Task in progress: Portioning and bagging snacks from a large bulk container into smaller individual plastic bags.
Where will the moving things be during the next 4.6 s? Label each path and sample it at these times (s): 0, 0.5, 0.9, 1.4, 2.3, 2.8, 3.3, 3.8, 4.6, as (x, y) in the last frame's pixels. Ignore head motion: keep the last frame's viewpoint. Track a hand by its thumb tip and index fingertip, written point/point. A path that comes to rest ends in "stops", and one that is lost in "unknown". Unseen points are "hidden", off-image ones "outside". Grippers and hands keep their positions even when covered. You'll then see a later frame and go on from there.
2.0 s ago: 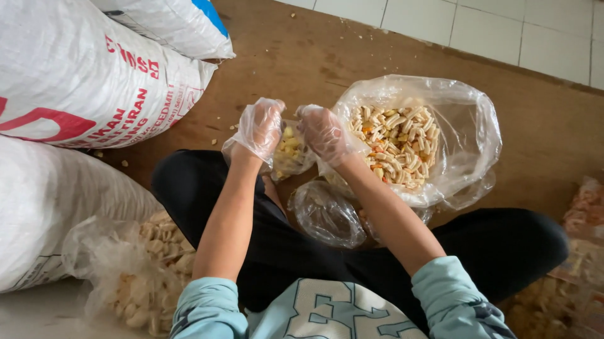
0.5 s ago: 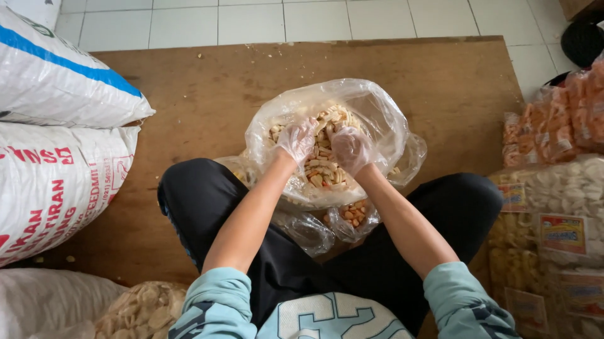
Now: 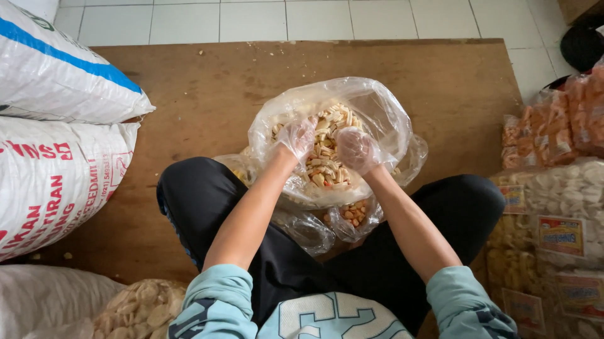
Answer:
yellow snack pieces: hidden hidden (313, 125) (293, 132) hidden hidden hidden hidden hidden
yellow snack pieces: hidden hidden (324, 126) (305, 129) (207, 157) hidden hidden hidden hidden
left hand: (313, 131)/(311, 133) (310, 136)/(310, 129) (310, 130)/(314, 124) (294, 139)/(288, 130) (190, 172)/(192, 164) (223, 139)/(220, 147) (300, 142)/(300, 147) (295, 150)/(294, 157) (302, 146)/(302, 143)
right hand: (356, 131)/(360, 131) (336, 136)/(332, 137) (327, 132)/(321, 119) (303, 141)/(305, 124) (210, 154)/(220, 155) (269, 138)/(270, 126) (332, 139)/(326, 131) (322, 137)/(318, 124) (315, 142)/(322, 136)

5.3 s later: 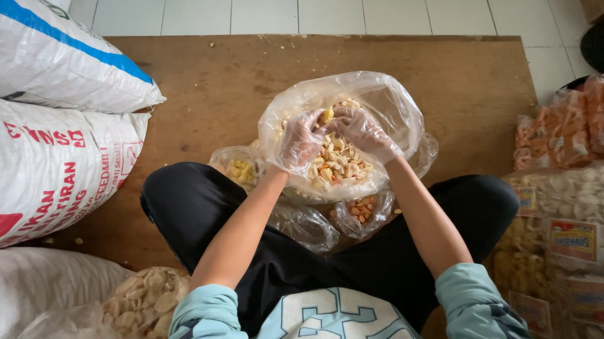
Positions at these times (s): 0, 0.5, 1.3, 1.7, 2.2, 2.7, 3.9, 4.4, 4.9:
yellow snack pieces: (326, 116) (319, 113) (254, 126) (208, 140) hidden hidden hidden hidden hidden
yellow snack pieces: hidden hidden (291, 133) (236, 142) (219, 147) hidden hidden hidden hidden
left hand: (330, 126)/(329, 114) (321, 121)/(318, 114) (260, 134)/(255, 126) (215, 147)/(206, 141) (192, 157)/(199, 158) (223, 135)/(218, 132) (311, 139)/(310, 140) (310, 140)/(308, 145) (320, 125)/(321, 120)
right hand: (327, 126)/(326, 119) (331, 128)/(325, 129) (298, 136)/(292, 129) (236, 152)/(237, 140) (220, 146)/(228, 141) (270, 110)/(266, 108) (338, 134)/(339, 127) (333, 136)/(338, 133) (335, 141)/(342, 136)

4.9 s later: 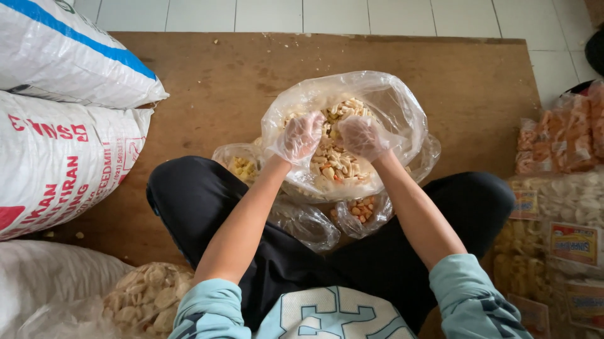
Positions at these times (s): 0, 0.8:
left hand: (321, 123)/(322, 118) (301, 120)/(308, 111)
right hand: (336, 139)/(343, 134) (326, 126)/(327, 123)

